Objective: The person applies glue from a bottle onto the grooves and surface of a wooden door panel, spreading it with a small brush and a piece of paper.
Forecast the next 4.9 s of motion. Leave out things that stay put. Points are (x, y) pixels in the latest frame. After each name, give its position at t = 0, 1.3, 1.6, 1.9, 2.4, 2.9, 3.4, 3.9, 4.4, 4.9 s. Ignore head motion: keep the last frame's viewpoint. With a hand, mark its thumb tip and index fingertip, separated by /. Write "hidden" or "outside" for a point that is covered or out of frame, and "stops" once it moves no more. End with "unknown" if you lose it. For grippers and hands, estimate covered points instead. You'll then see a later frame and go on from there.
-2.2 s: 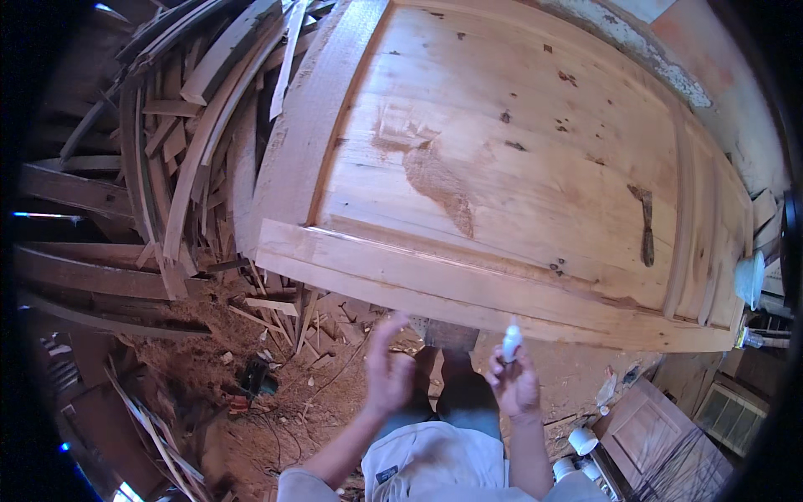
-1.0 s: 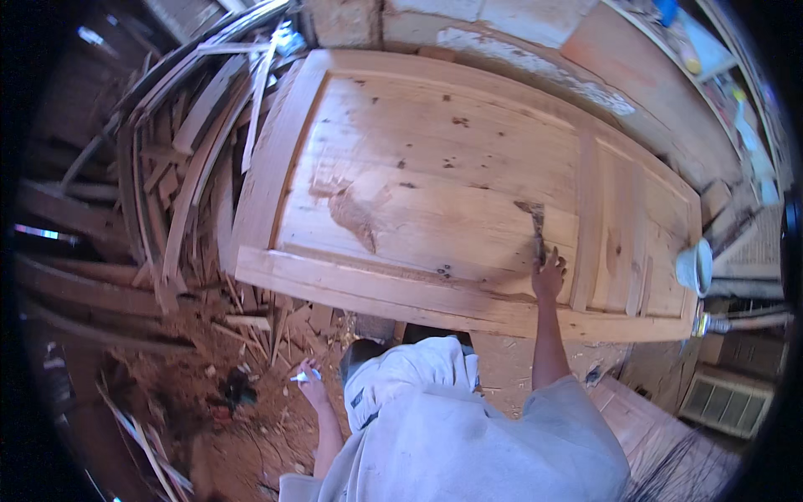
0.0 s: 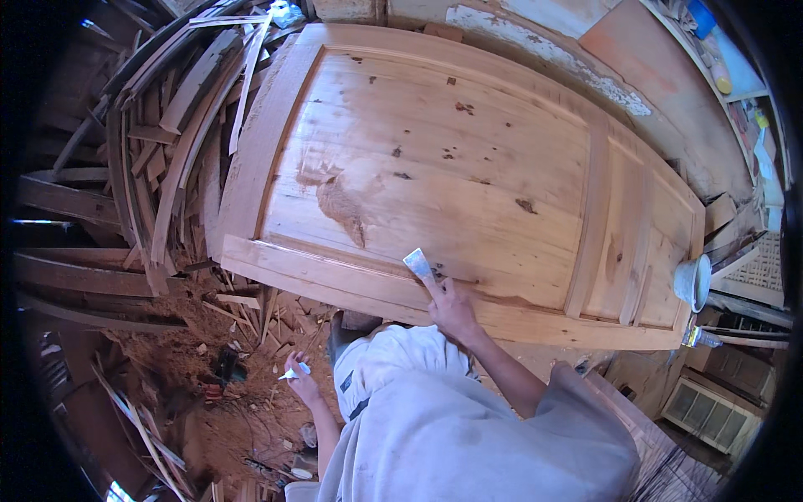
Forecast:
small white glue bottle: (296, 370) (259, 355) (256, 346) (259, 351) (254, 351) (260, 362) (249, 348) (270, 363) (253, 360) (268, 354)
metal putty knife with dark handle: (427, 275) (337, 238) (336, 193) (351, 222) (341, 222) (346, 211) (320, 197) (326, 202) (332, 156) (326, 228)
left hand: (291, 360)/(295, 354) (252, 344)/(261, 339) (250, 335)/(258, 331) (252, 341)/(261, 335) (247, 339)/(256, 335) (252, 350)/(261, 346) (242, 339)/(251, 334) (260, 354)/(270, 350) (247, 351)/(254, 344) (260, 344)/(270, 340)
right hand: (434, 302)/(429, 277) (356, 254)/(355, 232) (348, 200)/(348, 188) (377, 228)/(374, 218) (359, 233)/(360, 215) (364, 216)/(365, 205) (326, 206)/(330, 188) (334, 210)/(338, 200) (323, 161)/(334, 153) (343, 245)/(347, 222)

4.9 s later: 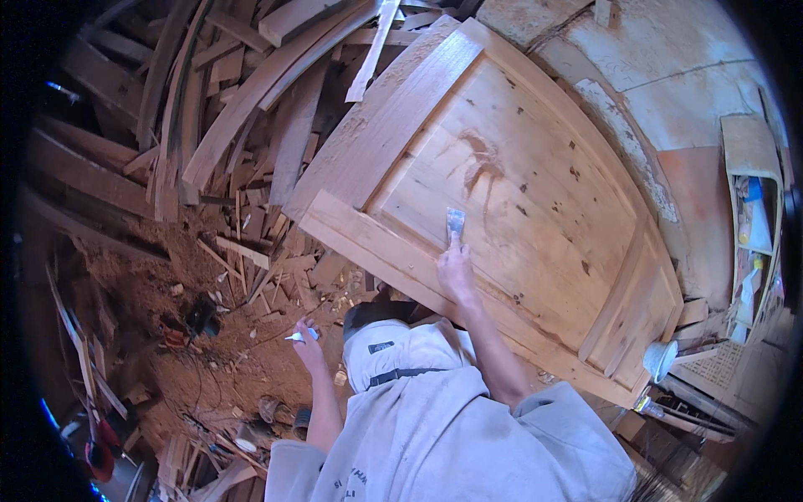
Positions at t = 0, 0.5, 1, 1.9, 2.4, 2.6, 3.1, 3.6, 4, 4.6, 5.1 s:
small white glue bottle: (304, 335) (292, 320) (305, 317) (305, 301) (306, 280) (308, 299) (331, 355) (376, 379) (376, 392) (373, 392) (400, 364)
metal putty knife with dark handle: (454, 232) (495, 171) (483, 256) (501, 256) (532, 285) (541, 264) (536, 283) (534, 279) (505, 242) (488, 215) (545, 252)
left hand: (298, 322)/(306, 319) (288, 308)/(294, 302) (301, 302)/(306, 299) (305, 287)/(310, 286) (309, 265)/(313, 263) (311, 286)/(313, 282) (330, 343)/(330, 337) (375, 368)/(373, 361) (373, 381)/(371, 374) (370, 385)/(367, 376) (403, 351)/(395, 343)
right hand: (447, 250)/(456, 229) (487, 173)/(491, 167) (480, 276)/(485, 258) (491, 271)/(499, 258) (522, 297)/(530, 287) (531, 276)/(536, 267) (526, 297)/(531, 284) (536, 291)/(533, 276) (511, 260)/(507, 248) (492, 232)/(489, 218) (531, 276)/(539, 261)

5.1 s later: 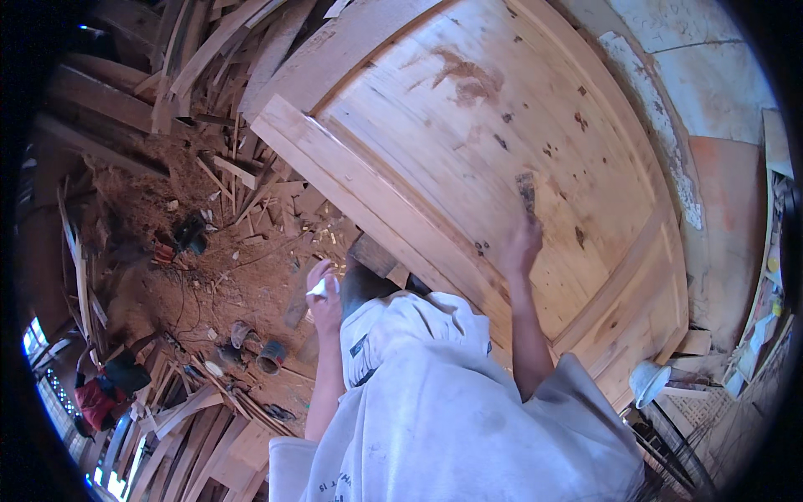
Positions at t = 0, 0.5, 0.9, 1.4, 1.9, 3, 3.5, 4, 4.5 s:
small white glue bottle: (322, 289) (389, 263) (416, 164) (398, 136) (399, 137) (415, 155) (430, 173) (451, 197) (470, 222)
left hand: (326, 274)/(325, 265) (403, 254)/(404, 237) (360, 256)/(354, 242) (314, 321)/(318, 320) (320, 312)/(322, 309) (329, 312)/(330, 310) stops
right hand: (506, 229)/(520, 213) (400, 263)/(392, 256) (414, 165)/(414, 163) (396, 136)/(403, 130) (396, 138)/(404, 131) (413, 155)/(420, 148) (428, 171)/(437, 165) (450, 198)/(457, 191) (470, 223)/(477, 217)

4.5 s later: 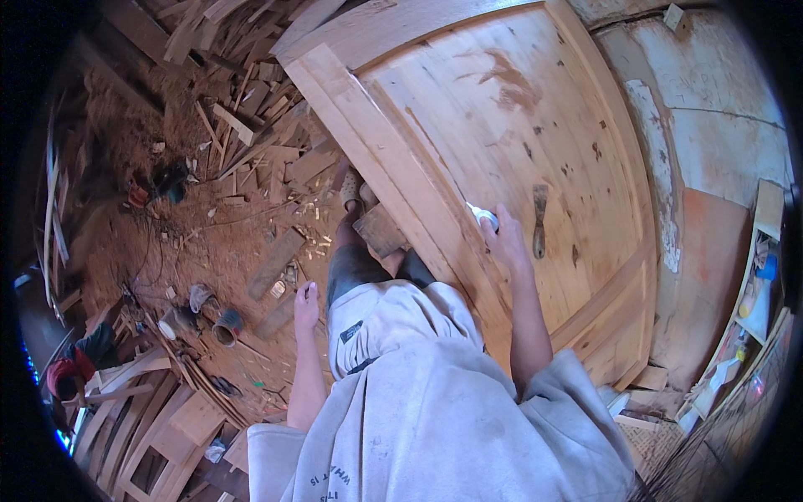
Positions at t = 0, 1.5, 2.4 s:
small white glue bottle: (484, 218) (515, 274) (502, 302)
left hand: (313, 284)/(312, 284) (314, 258)/(313, 256) (313, 234)/(308, 229)
right hand: (485, 219)/(490, 215) (516, 275)/(513, 275) (504, 302)/(499, 300)

